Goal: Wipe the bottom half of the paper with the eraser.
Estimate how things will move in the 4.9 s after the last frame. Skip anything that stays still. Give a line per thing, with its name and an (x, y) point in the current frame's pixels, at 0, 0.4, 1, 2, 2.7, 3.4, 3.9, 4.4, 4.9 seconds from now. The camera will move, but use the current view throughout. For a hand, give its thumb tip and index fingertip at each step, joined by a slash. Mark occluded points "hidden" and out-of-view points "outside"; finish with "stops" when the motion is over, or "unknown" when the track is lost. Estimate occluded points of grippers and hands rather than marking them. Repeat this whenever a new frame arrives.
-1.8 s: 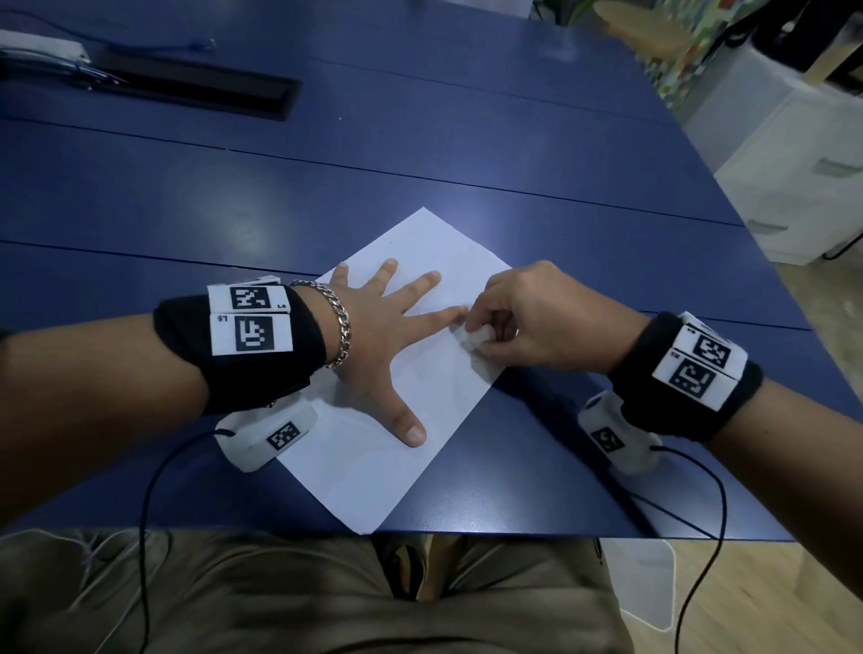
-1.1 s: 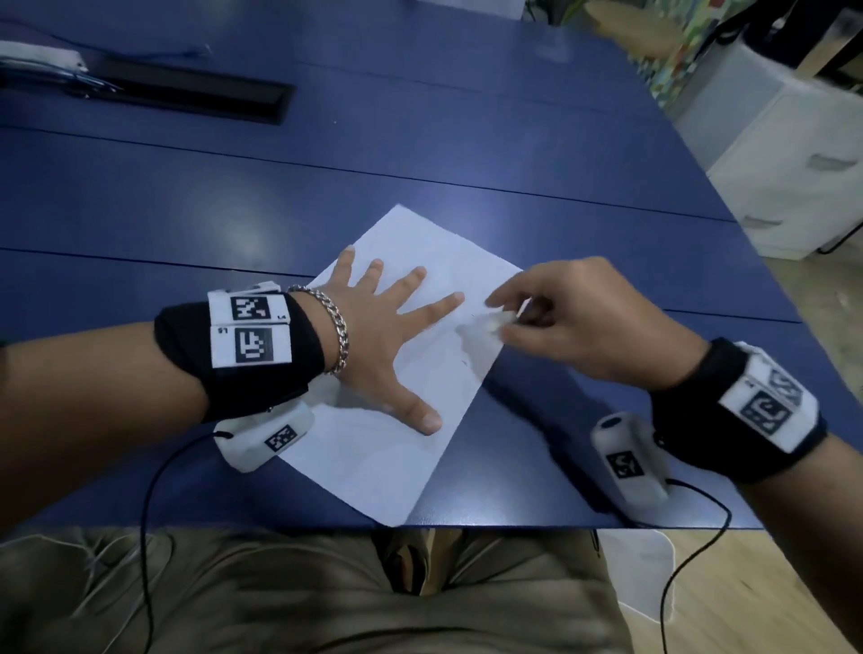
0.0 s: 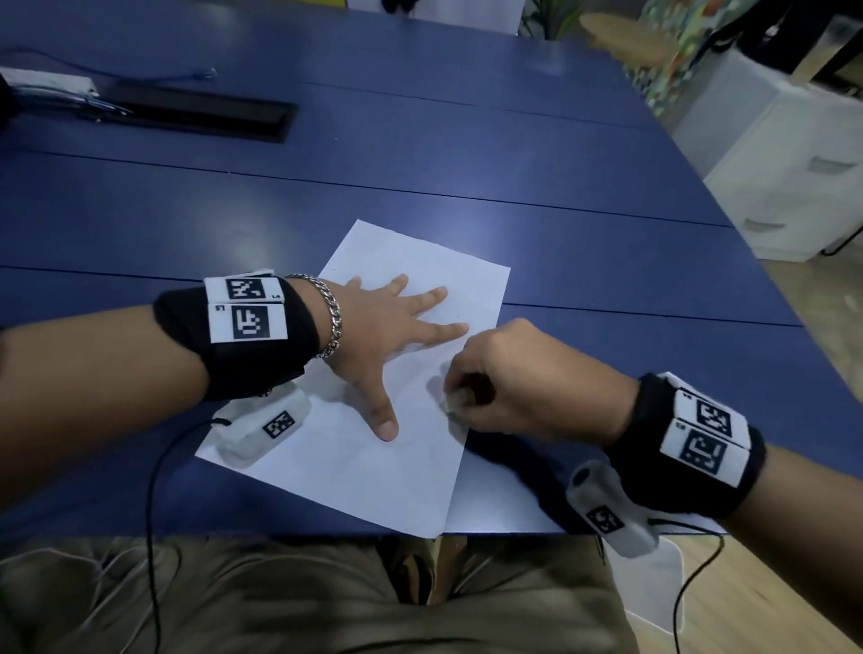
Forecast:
white sheet of paper: (384, 367) (384, 367) (384, 367) (415, 365) (417, 362) (417, 362) (417, 362) (416, 366) (397, 376)
small white eraser: (458, 401) (464, 402) (516, 372) (531, 397) (420, 349) (418, 336) (483, 313) (507, 341) (469, 370)
left hand: (386, 439)/(462, 323) (387, 441)/(464, 321) (356, 296)/(398, 223) (325, 378)/(344, 347) (384, 405)/(415, 292) (386, 405)/(421, 293) (360, 339)/(399, 243) (380, 371)/(375, 302) (379, 412)/(407, 294)
right hand: (463, 402)/(464, 406) (473, 403)/(473, 412) (517, 378)/(518, 376) (529, 405)/(528, 401) (427, 351)/(424, 354) (425, 344)/(425, 345) (484, 320)/(481, 312) (510, 348)/(504, 341) (471, 380)/(461, 374)

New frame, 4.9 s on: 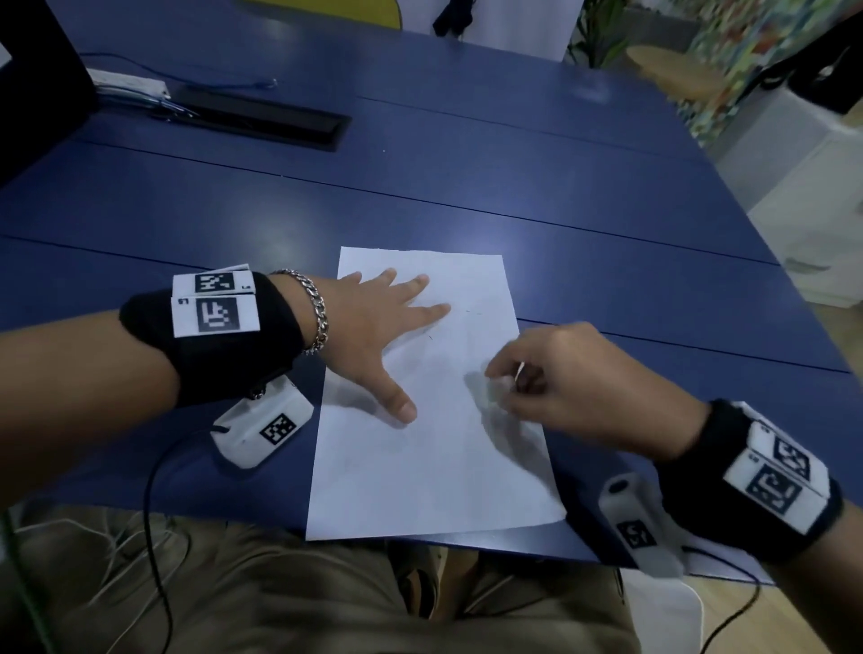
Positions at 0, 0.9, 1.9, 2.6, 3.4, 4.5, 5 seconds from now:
small white eraser: (502, 384) (448, 368) (452, 380) (468, 369) (480, 356) (467, 388) (521, 348)
left hand: (409, 418)/(444, 304) (393, 446)/(437, 308) (393, 449)/(441, 311) (394, 450)/(449, 317) (395, 451)/(453, 316) (394, 455)/(465, 319) (414, 414)/(466, 289)
right hand: (503, 395)/(493, 387) (452, 372)/(445, 368) (458, 386)/(452, 385) (476, 370)/(468, 371) (478, 361)/(479, 364) (481, 392)/(480, 394) (525, 357)/(515, 351)

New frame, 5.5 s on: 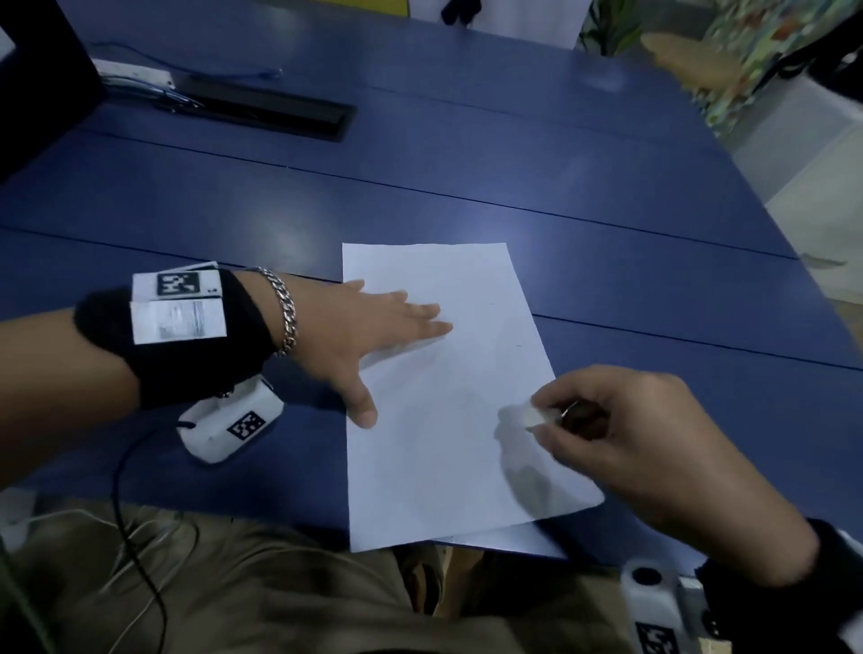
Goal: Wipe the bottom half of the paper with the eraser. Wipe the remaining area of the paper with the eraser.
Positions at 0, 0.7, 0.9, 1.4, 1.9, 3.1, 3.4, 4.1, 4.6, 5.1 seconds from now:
white sheet of paper: (446, 380) (441, 378) (439, 377) (439, 377) (440, 377) (444, 384) (448, 384) (445, 373) (459, 366) (492, 396)
small white eraser: (538, 417) (489, 363) (465, 392) (477, 371) (517, 355) (494, 378) (533, 346) (557, 419) (542, 429) (433, 358)
left hand: (372, 423)/(446, 318) (404, 453)/(472, 325) (402, 454)/(473, 326) (401, 454)/(472, 326) (416, 452)/(470, 326) (406, 463)/(482, 326) (399, 457)/(482, 310) (364, 340)/(356, 339) (388, 393)/(390, 293) (389, 460)/(424, 315)
right hand: (537, 430)/(536, 410) (495, 368)/(488, 367) (481, 395)/(473, 402) (486, 379)/(492, 384) (522, 358)/(509, 355) (506, 385)/(506, 384) (537, 356)/(527, 352) (560, 433)/(548, 413) (546, 445)/(532, 425) (439, 367)/(433, 350)

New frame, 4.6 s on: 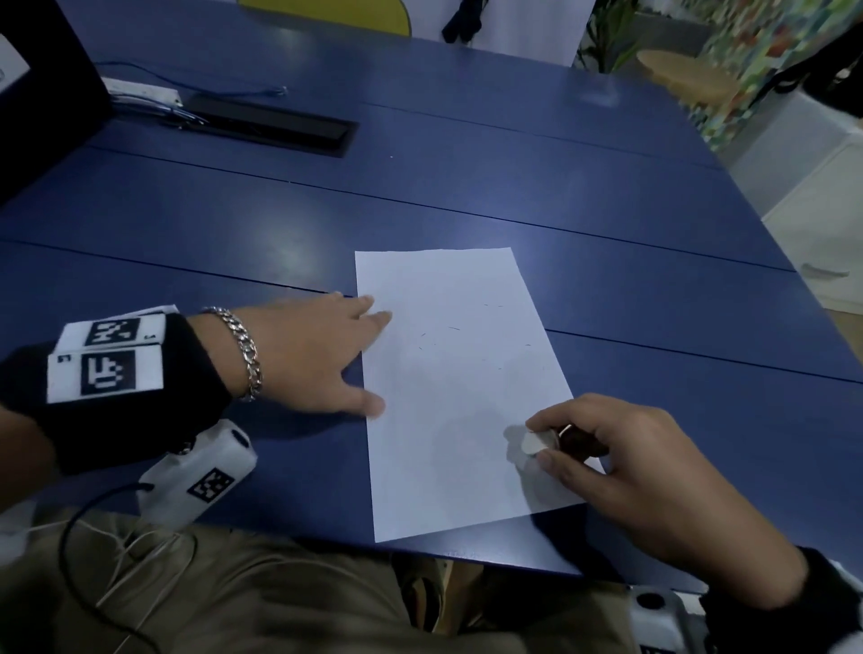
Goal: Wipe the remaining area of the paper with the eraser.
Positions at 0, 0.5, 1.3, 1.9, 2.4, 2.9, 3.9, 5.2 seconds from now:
white sheet of paper: (456, 378) (489, 408) (484, 406) (475, 441) (477, 443) (477, 443) (494, 421) (506, 391)
small white eraser: (538, 441) (430, 370) (417, 365) (443, 354) (427, 371) (446, 435) (520, 455) (431, 412)
left hand: (386, 405)/(389, 306) (386, 472)/(423, 327) (386, 469)/(418, 324) (384, 453)/(437, 317) (382, 459)/(439, 321) (380, 461)/(440, 318) (375, 463)/(434, 337) (397, 476)/(428, 330)
right hand: (542, 457)/(528, 437) (437, 379)/(430, 362) (424, 377)/(412, 371) (450, 363)/(437, 349) (430, 383)/(421, 372) (452, 441)/(433, 426) (532, 459)/(514, 450) (435, 419)/(440, 412)

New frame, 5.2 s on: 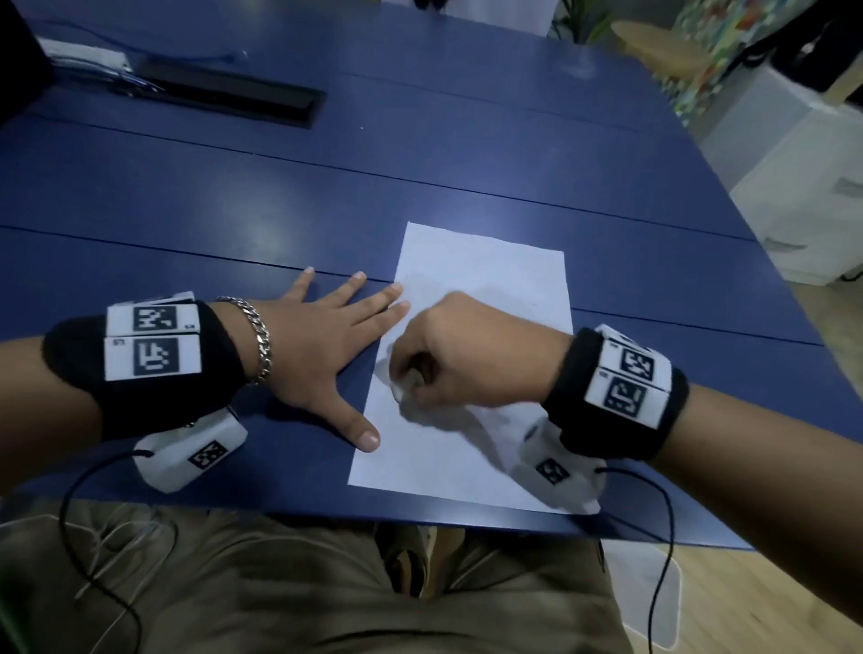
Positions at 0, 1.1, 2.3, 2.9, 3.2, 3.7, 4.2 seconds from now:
white sheet of paper: (481, 361) (457, 338) (456, 337) (456, 337) (456, 337) (431, 342) (402, 352)
small white eraser: (407, 384) (453, 355) (385, 382) (590, 290) (578, 345) (518, 413) (499, 390)
left hand: (374, 447)/(403, 304) (379, 442)/(395, 301) (371, 449)/(387, 299) (356, 422)/(422, 278) (341, 404)/(393, 280) (372, 427)/(381, 340) (439, 432)/(481, 323)
right hand: (411, 391)/(416, 383) (466, 363)/(443, 348) (382, 396)/(394, 382) (588, 297)/(589, 286) (579, 356)/(578, 341) (522, 416)/(518, 414) (501, 390)/(495, 387)

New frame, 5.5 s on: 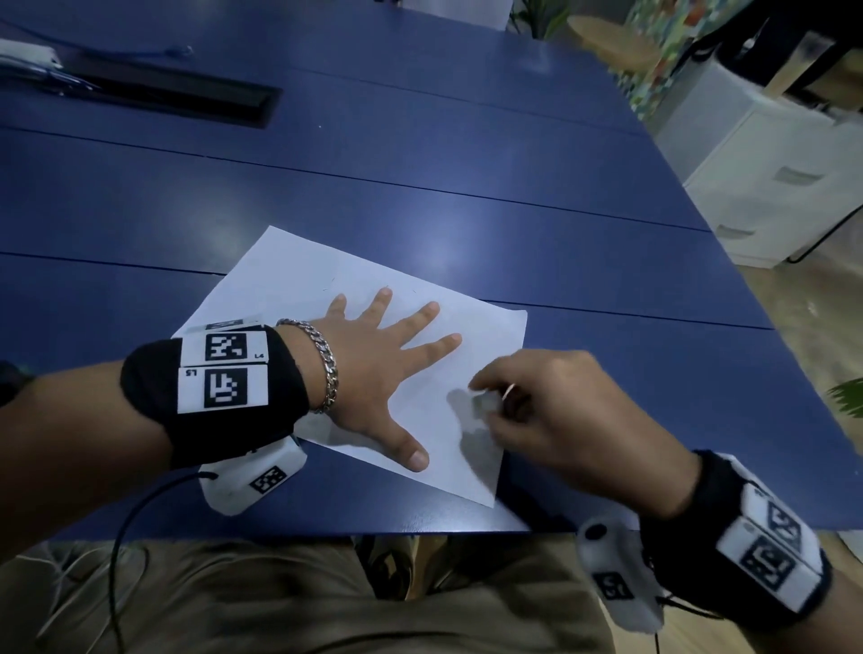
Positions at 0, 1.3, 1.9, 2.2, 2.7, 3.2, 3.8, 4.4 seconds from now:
white sheet of paper: (367, 359) (361, 381) (368, 372) (368, 371) (371, 376) (366, 376) (370, 372) (368, 361)
small white eraser: (487, 402) (466, 417) (514, 374) (505, 395) (476, 379) (470, 393) (502, 388) (481, 436)
left hand: (423, 467)/(455, 334) (446, 481)/(438, 323) (412, 490)/(444, 328) (397, 455)/(437, 312) (422, 466)/(448, 327) (419, 466)/(447, 326) (394, 469)/(452, 334) (364, 460)/(418, 327)
right hand: (489, 415)/(473, 401) (472, 423)/(474, 423) (515, 385)/(506, 373) (511, 395)/(498, 392) (473, 383)/(470, 383) (475, 399)/(475, 403) (507, 399)/(497, 392) (483, 439)/(473, 435)

